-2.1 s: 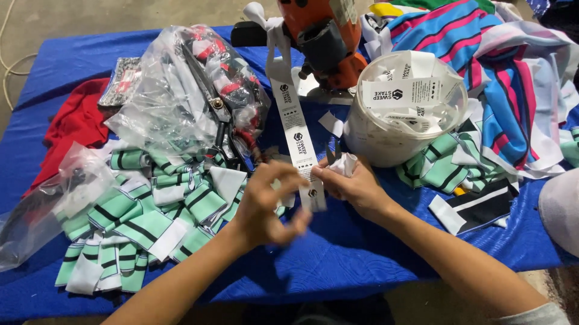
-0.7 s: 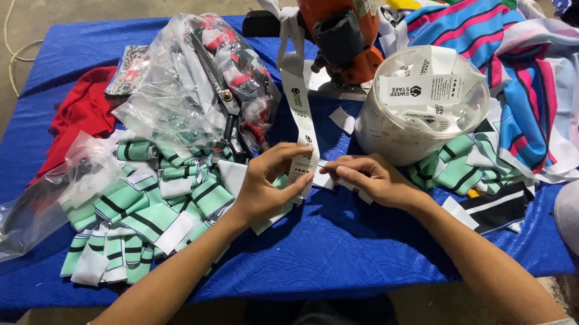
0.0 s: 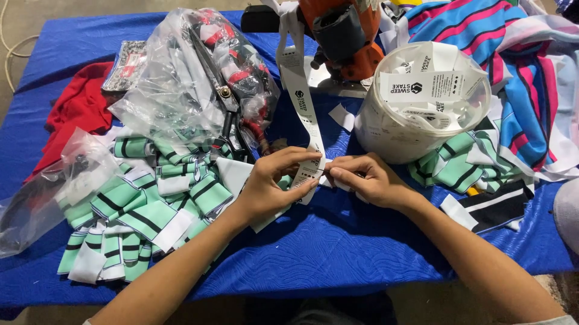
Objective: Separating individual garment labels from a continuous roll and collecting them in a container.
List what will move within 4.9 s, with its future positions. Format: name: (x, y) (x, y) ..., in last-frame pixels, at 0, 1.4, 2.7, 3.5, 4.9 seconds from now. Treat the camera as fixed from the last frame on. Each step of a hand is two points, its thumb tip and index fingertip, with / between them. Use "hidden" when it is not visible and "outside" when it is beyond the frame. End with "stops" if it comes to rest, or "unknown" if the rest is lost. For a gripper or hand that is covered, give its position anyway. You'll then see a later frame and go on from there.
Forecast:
long white printed label strip: (305, 113) (304, 112) (301, 111) (302, 110) (290, 108)
thread snips wrapped in white cloth: (337, 175) (336, 175) (335, 175) (334, 177) (348, 157)
left hand: (316, 183)/(322, 155) (316, 184)/(322, 155) (317, 185)/(322, 158) (318, 186)/(323, 155) (311, 170)/(301, 144)
right hand: (330, 172)/(318, 175) (329, 171)/(317, 171) (326, 173)/(316, 173) (323, 171)/(320, 185) (305, 190)/(316, 166)

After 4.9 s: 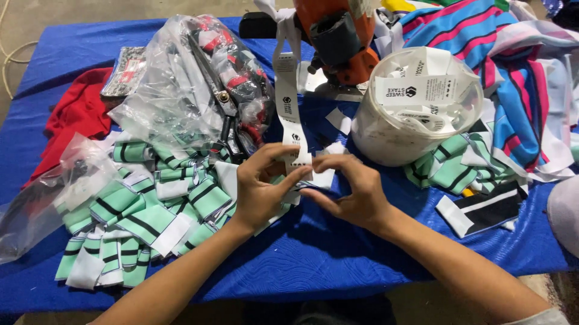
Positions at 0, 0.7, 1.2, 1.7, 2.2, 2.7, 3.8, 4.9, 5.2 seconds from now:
long white printed label strip: (289, 110) (327, 97) (327, 97) (327, 97) (327, 97) (288, 107) (305, 130) (302, 142) (291, 139)
thread snips wrapped in white cloth: (334, 151) (334, 151) (334, 151) (334, 151) (334, 151) (327, 157) (361, 154) (354, 165) (350, 153)
white printed garment label: (299, 173) (476, 85) (441, 102) (434, 96) (408, 90) stops
left hand: (309, 171)/(299, 146) (308, 163)/(302, 154) (471, 147)/(452, 100) (475, 119)/(453, 89) (330, 135)/(327, 126) (290, 167)/(293, 160) (310, 173)/(298, 143) (313, 177)/(308, 161) (293, 160)/(294, 147)
right hand: (304, 191)/(314, 168) (492, 96)/(505, 100) (444, 130)/(441, 134) (460, 120)/(458, 110) (366, 185)/(365, 158) (347, 160)/(346, 141) (314, 172)/(341, 170) (318, 181)/(341, 182) (331, 161)/(325, 159)

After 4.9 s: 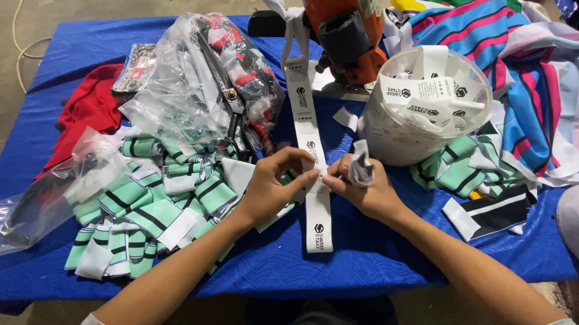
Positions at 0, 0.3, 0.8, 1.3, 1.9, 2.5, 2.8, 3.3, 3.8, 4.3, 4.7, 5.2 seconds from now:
long white printed label strip: (309, 140) (298, 137) (305, 139) (311, 132) stops
thread snips wrapped in white cloth: (360, 165) (356, 153) (336, 172) (339, 175) (341, 179) stops
left hand: (319, 176)/(315, 160) (299, 158)/(300, 146) (310, 165)/(311, 149) (314, 180)/(321, 155) (315, 186)/(322, 160) (316, 187)/(323, 159) (316, 186)/(322, 159) (315, 186)/(322, 159) (316, 187)/(323, 159) stops
right hand: (324, 180)/(346, 182) (338, 161)/(331, 159) (332, 168)/(317, 167) (335, 176)/(320, 167) (332, 179)/(319, 181) (331, 180)/(320, 183) (332, 179)/(322, 185) (328, 179)/(323, 187) (328, 177)/(317, 179) (330, 177)/(316, 172) (328, 176)/(315, 175) (327, 176)/(318, 184)

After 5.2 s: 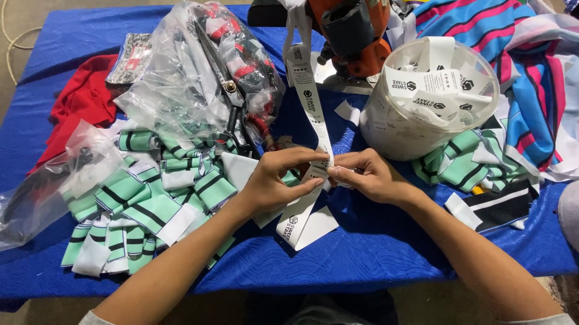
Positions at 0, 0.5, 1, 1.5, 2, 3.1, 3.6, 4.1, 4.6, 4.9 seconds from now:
long white printed label strip: (318, 126) (318, 124) (310, 104) (293, 96) (297, 94) stops
thread snips wrapped in white cloth: (344, 175) (343, 175) (344, 176) (357, 158) stops
white printed garment label: hidden hidden (302, 213) (299, 192) (334, 157) (323, 146) (328, 150) (326, 154) (329, 147) (331, 154)
left hand: (321, 183)/(330, 156) (321, 183)/(330, 155) (322, 183)/(330, 155) (307, 156)/(295, 127) (326, 185)/(323, 133) (308, 157)/(312, 137) (311, 169)/(318, 147) (319, 165)/(321, 153) (319, 166)/(316, 159) (319, 173)/(324, 149)
right hand: (329, 171)/(320, 179) (326, 171)/(321, 184) (327, 171)/(322, 185) (309, 193)/(321, 173) (349, 142)/(351, 127) (334, 153)/(340, 119) (321, 171)/(325, 140) (341, 152)/(333, 160) (349, 141)/(340, 151) (338, 155)/(336, 143)

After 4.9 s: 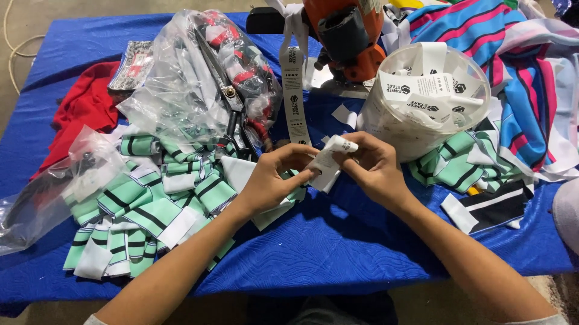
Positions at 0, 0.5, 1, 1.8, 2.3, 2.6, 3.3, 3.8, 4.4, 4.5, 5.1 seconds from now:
long white printed label strip: (294, 99) (294, 99) (294, 99) (294, 99) (294, 99) (294, 99) (307, 108) (300, 121) (293, 117) stops
thread snips wrapped in white cloth: (354, 160) (354, 160) (354, 160) (354, 160) (354, 160) (354, 160) (342, 142) (334, 163) (329, 151) (329, 152) (329, 159)
white printed garment label: (329, 156) (316, 170) (476, 87) (417, 77) (426, 69) (419, 75) stops
left hand: (318, 175)/(322, 152) (313, 175)/(314, 158) (367, 166)/(370, 144) (426, 104)/(405, 104) (415, 92)/(412, 83) (317, 146)/(312, 134) (308, 166)/(316, 161) (301, 159)/(293, 132) (292, 150)/(296, 134) (289, 149)/(294, 132) (295, 157)/(301, 138)
right hand: (336, 157)/(333, 146) (322, 181)/(317, 175) (503, 86)/(501, 85) (450, 99)/(451, 102) (490, 64)/(473, 66) (354, 165)/(350, 158) (324, 139)/(331, 149) (310, 178)/(321, 183) (326, 146)/(318, 156) (330, 139)/(317, 158) (326, 154)/(310, 150)

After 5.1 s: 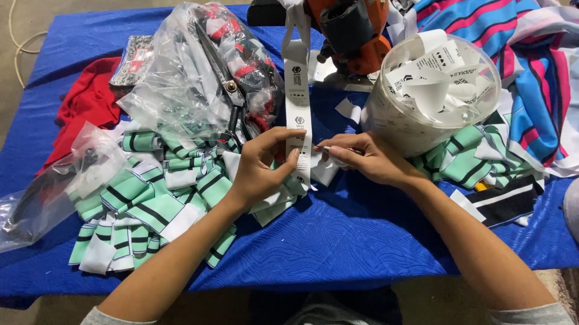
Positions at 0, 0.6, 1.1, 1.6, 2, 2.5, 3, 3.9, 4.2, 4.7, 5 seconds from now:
thread snips wrapped in white cloth: (333, 153) (333, 161) (332, 163) (332, 164) (331, 164) stops
left hand: (298, 152)/(304, 132) (309, 165)/(315, 141) (309, 168)/(316, 146) (311, 171)/(320, 149) (310, 171)/(319, 149) (309, 172)/(318, 148) (310, 171)/(319, 149) stops
right hand: (330, 148)/(313, 144) (326, 159)/(310, 154) (324, 161)/(312, 160) (323, 164)/(315, 169) (325, 164)/(313, 165) (324, 163)/(310, 162) (323, 162)/(315, 168) (323, 163)/(313, 166) (324, 163)/(313, 167) (323, 163)/(314, 168) (323, 163)/(317, 172)

